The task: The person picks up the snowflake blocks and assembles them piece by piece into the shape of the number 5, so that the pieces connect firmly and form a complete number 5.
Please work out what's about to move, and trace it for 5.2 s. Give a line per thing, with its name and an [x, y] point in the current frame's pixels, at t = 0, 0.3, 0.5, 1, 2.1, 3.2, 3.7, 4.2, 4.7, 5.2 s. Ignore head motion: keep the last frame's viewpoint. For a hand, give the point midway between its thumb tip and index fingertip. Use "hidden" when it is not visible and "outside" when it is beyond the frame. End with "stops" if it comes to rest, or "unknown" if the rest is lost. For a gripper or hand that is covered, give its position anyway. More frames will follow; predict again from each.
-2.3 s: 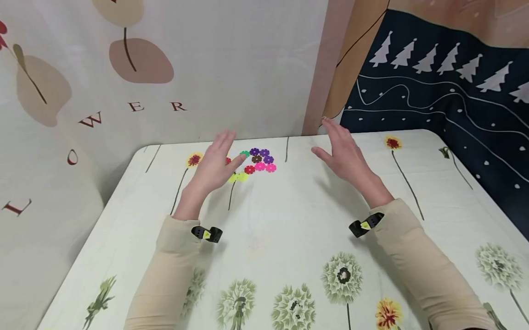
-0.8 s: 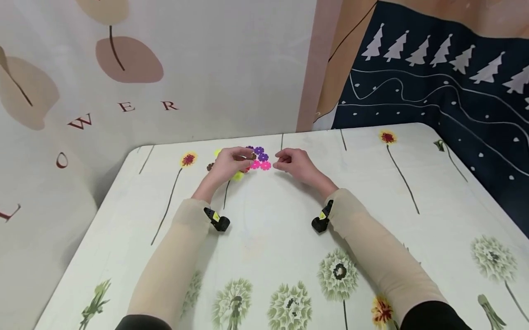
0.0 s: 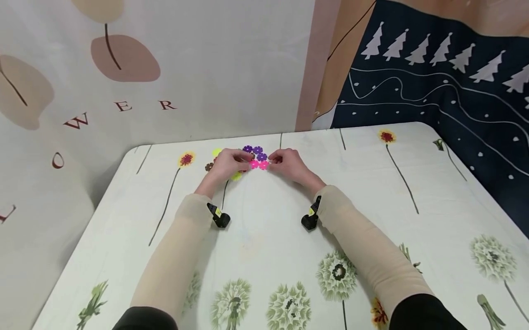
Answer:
pink snowflake block: [264, 165] [264, 165] [264, 165] [263, 165] [263, 165] [281, 152] [285, 151] stops
pink snowflake block: [254, 164] [254, 164] [255, 164] [254, 164] [254, 163] [266, 157] [272, 153] [276, 152] stops
left hand: [245, 162] [247, 161] [247, 162] [246, 163] [246, 163] [258, 156] [264, 153] [267, 151] stops
right hand: [262, 163] [260, 163] [259, 164] [259, 165] [260, 164] [277, 148] [281, 148] stops

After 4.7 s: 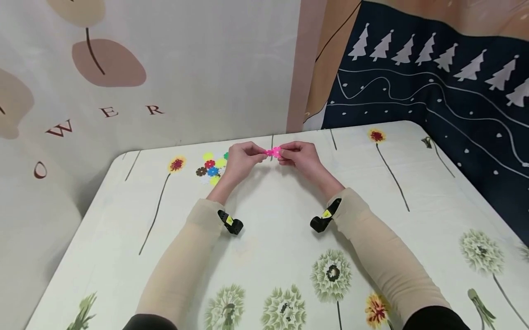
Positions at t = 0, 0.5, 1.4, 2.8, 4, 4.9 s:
left hand: [259, 153] [260, 156] [263, 154] [264, 155] [246, 158] [247, 159]

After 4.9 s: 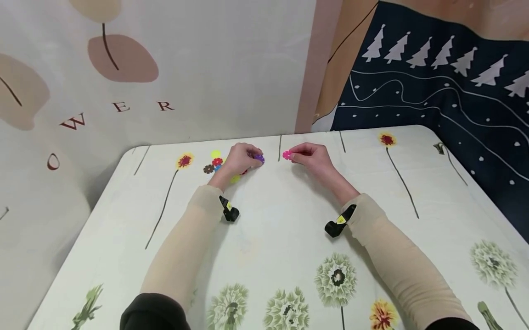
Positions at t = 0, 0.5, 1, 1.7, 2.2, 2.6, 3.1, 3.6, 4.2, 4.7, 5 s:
pink snowflake block: [287, 155] [289, 154] [286, 153] [282, 157] [282, 158] [281, 162] [280, 164] [280, 162] [286, 160] [287, 159] [289, 157]
purple snowflake block: [260, 159] [259, 161] [262, 160] [273, 158] [274, 160] [274, 164] [273, 165] [274, 163] [277, 161] stops
left hand: [255, 158] [253, 157] [254, 156] [265, 154] [267, 155] [267, 159] [266, 161] [264, 160] [268, 158] [258, 157] [242, 163]
right hand: [283, 152] [285, 151] [282, 152] [279, 155] [277, 156] [277, 160] [275, 162] [275, 161] stops

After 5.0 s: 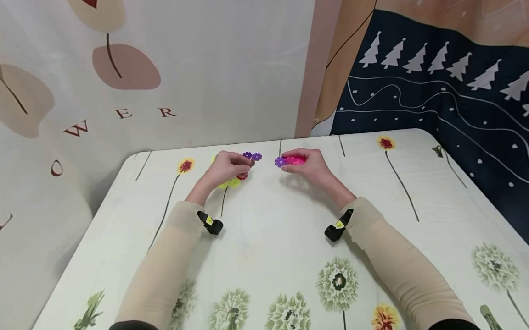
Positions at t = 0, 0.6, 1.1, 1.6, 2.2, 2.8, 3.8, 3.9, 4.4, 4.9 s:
yellow snowflake block: [235, 182] [235, 182] [235, 182] [236, 182] [251, 170] [265, 167] [269, 168] stops
left hand: [243, 167] [227, 180] [229, 183] [229, 180] [242, 169] [256, 166] [260, 168] stops

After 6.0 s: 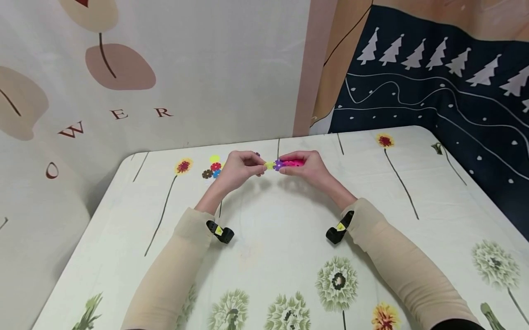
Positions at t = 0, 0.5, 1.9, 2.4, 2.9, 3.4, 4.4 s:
purple snowflake block: [279, 165] [279, 165] [282, 173] stops
red snowflake block: [241, 175] [241, 175] [241, 175] [241, 175] [241, 175] [240, 175] [256, 169]
left hand: [259, 167] [259, 169] [248, 171] [233, 173] [234, 175] [236, 176] [249, 165]

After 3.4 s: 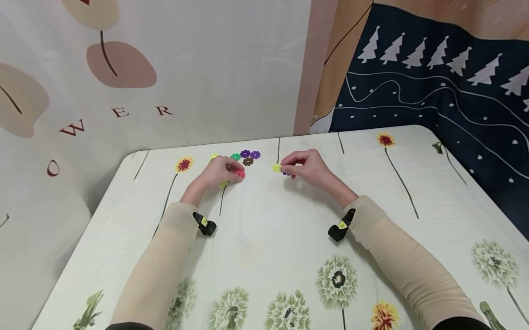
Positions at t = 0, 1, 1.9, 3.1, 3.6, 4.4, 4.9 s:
red snowflake block: [241, 173] [256, 168] [265, 170] stops
left hand: [236, 175] [249, 164] [258, 165] [260, 168] [261, 168] [257, 168] [243, 163]

